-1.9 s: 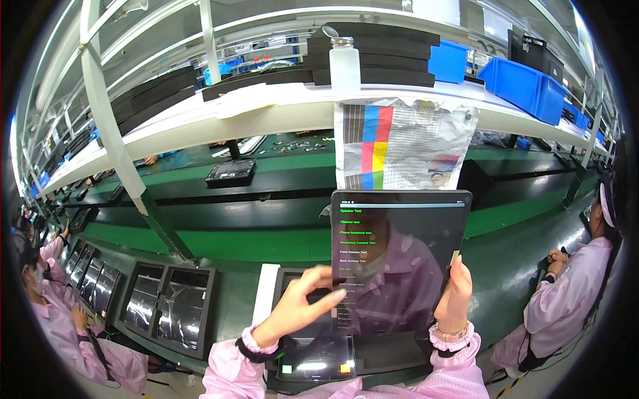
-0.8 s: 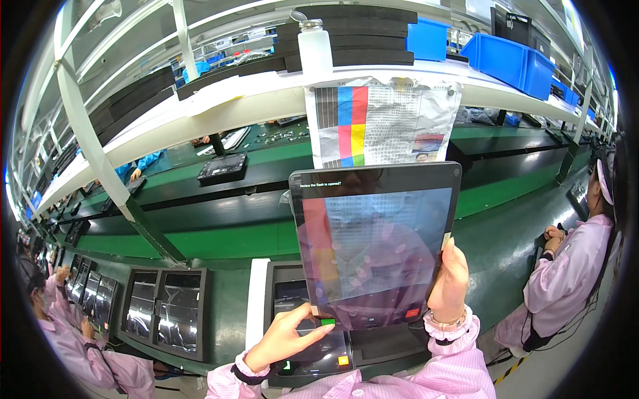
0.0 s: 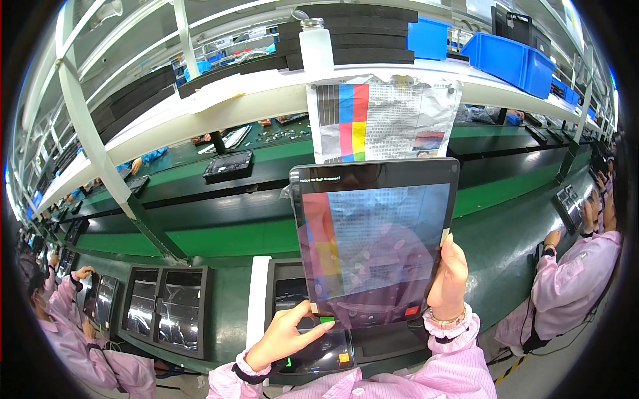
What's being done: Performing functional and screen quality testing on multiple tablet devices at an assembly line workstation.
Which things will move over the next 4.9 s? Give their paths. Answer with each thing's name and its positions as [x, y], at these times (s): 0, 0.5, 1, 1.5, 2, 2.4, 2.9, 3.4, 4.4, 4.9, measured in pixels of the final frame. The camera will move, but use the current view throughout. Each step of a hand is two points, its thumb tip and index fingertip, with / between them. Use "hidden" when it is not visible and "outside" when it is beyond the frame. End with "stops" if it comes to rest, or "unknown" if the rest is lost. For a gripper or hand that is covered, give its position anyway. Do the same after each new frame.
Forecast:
black tablet: [371, 244] [371, 246] [369, 245] [370, 245] [379, 259] [383, 285] [389, 301] [397, 299] [391, 303] [391, 303]
black tablet: [312, 344] [312, 344] [312, 344] [312, 344] [312, 344] [312, 344] [312, 344] [312, 344] [311, 319] [312, 315]
white foam strip: [258, 299] [258, 299] [258, 299] [258, 299] [258, 299] [258, 299] [258, 299] [253, 317] [425, 287] [435, 314]
left hand: [332, 329]/[327, 314] [330, 330]/[326, 312] [329, 329]/[324, 313] [329, 328]/[324, 312] [331, 338]/[330, 321] [334, 321]/[332, 306] [302, 303]/[314, 302] [271, 376]/[262, 350] [263, 371]/[279, 388] [255, 352]/[278, 350]
right hand: [455, 240]/[425, 233] [452, 241]/[422, 234] [451, 240]/[422, 234] [450, 237]/[421, 232] [445, 247]/[427, 229] [437, 271]/[422, 263] [438, 284]/[428, 268] [432, 272]/[421, 267] [441, 315]/[447, 296] [393, 357]/[391, 338]

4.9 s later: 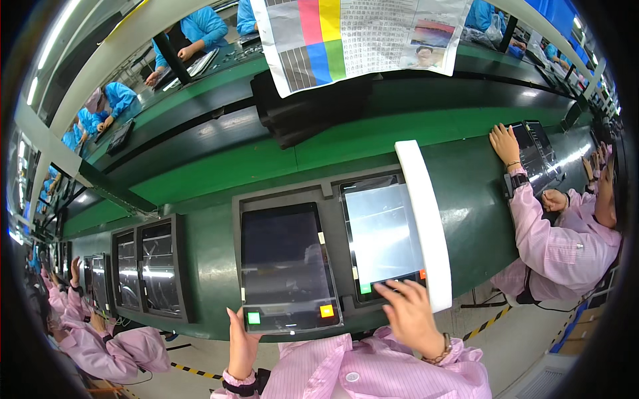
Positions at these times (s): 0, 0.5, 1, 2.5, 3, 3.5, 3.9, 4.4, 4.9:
black tablet: [287, 267] [283, 262] [252, 306] [333, 100] [328, 100] [347, 96] [391, 111] [394, 114] [402, 124]
left hand: [232, 314]/[260, 305] [240, 301]/[256, 291] [215, 311]/[236, 302] [297, 210]/[296, 167] [297, 208]/[293, 165] [312, 245]/[315, 191] [352, 281]/[355, 241] [358, 258]/[360, 230] [356, 283]/[357, 272]
right hand: [389, 312]/[387, 290] [374, 306]/[377, 281] [341, 259]/[366, 206] [427, 74]/[394, 73] [424, 72]/[391, 72] [462, 78]/[423, 70] [487, 99]/[457, 92] [491, 103]/[461, 94] [500, 114]/[468, 103]

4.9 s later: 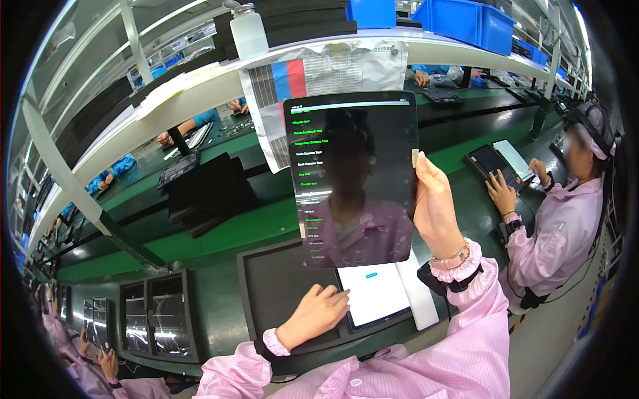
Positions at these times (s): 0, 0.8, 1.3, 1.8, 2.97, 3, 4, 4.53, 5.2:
black tablet: [352, 181] [350, 186] [341, 196] [331, 184] [322, 214] [321, 214] [331, 195] [327, 193] [320, 195]
left hand: [348, 312]/[348, 303] [353, 333]/[358, 314] [314, 308]/[302, 271] [306, 286]/[292, 251] [267, 237]/[267, 227] [267, 235]/[267, 227] [310, 288]/[304, 270] [307, 287]/[303, 271] [302, 286]/[300, 273]
right hand: [423, 155]/[400, 155] [420, 160]/[396, 160] [415, 171]/[391, 169] [409, 156]/[385, 153] [396, 183]/[379, 181] [395, 184]/[379, 182] [406, 167]/[385, 166] [403, 163]/[382, 170] [396, 163]/[371, 171]

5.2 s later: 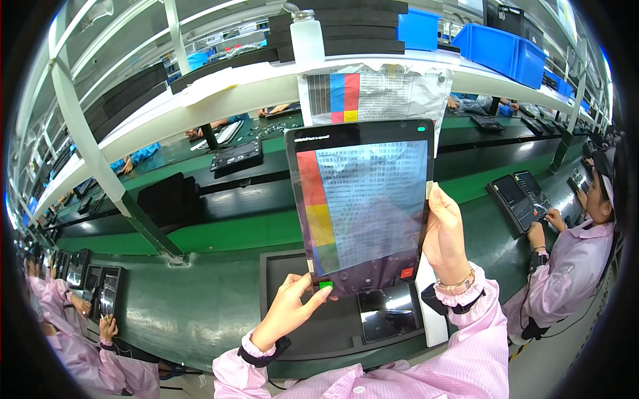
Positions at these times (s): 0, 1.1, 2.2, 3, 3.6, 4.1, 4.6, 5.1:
black tablet: [361, 207] [323, 248] [305, 289] stops
white foam strip: [431, 309] [431, 309] [429, 273] [340, 282] stops
left hand: [328, 294]/[327, 281] [274, 258]/[280, 246] [264, 271]/[281, 272] [266, 344]/[265, 332] [280, 351]/[276, 342] [269, 337]/[269, 328] [272, 336]/[274, 329] [276, 336]/[277, 331]
right hand: [438, 186]/[415, 191] [389, 221]/[375, 200] [431, 303]/[443, 275] [340, 320]/[345, 292] stops

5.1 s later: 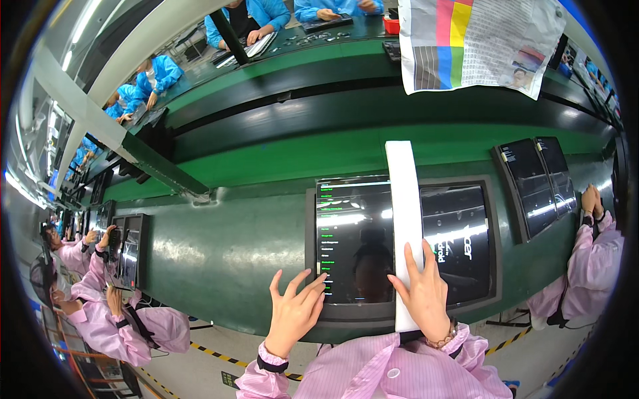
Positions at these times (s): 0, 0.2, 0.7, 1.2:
right hand: [396, 281]/[413, 248] [395, 281]/[412, 248] [398, 281]/[417, 246] [476, 271]/[473, 260]

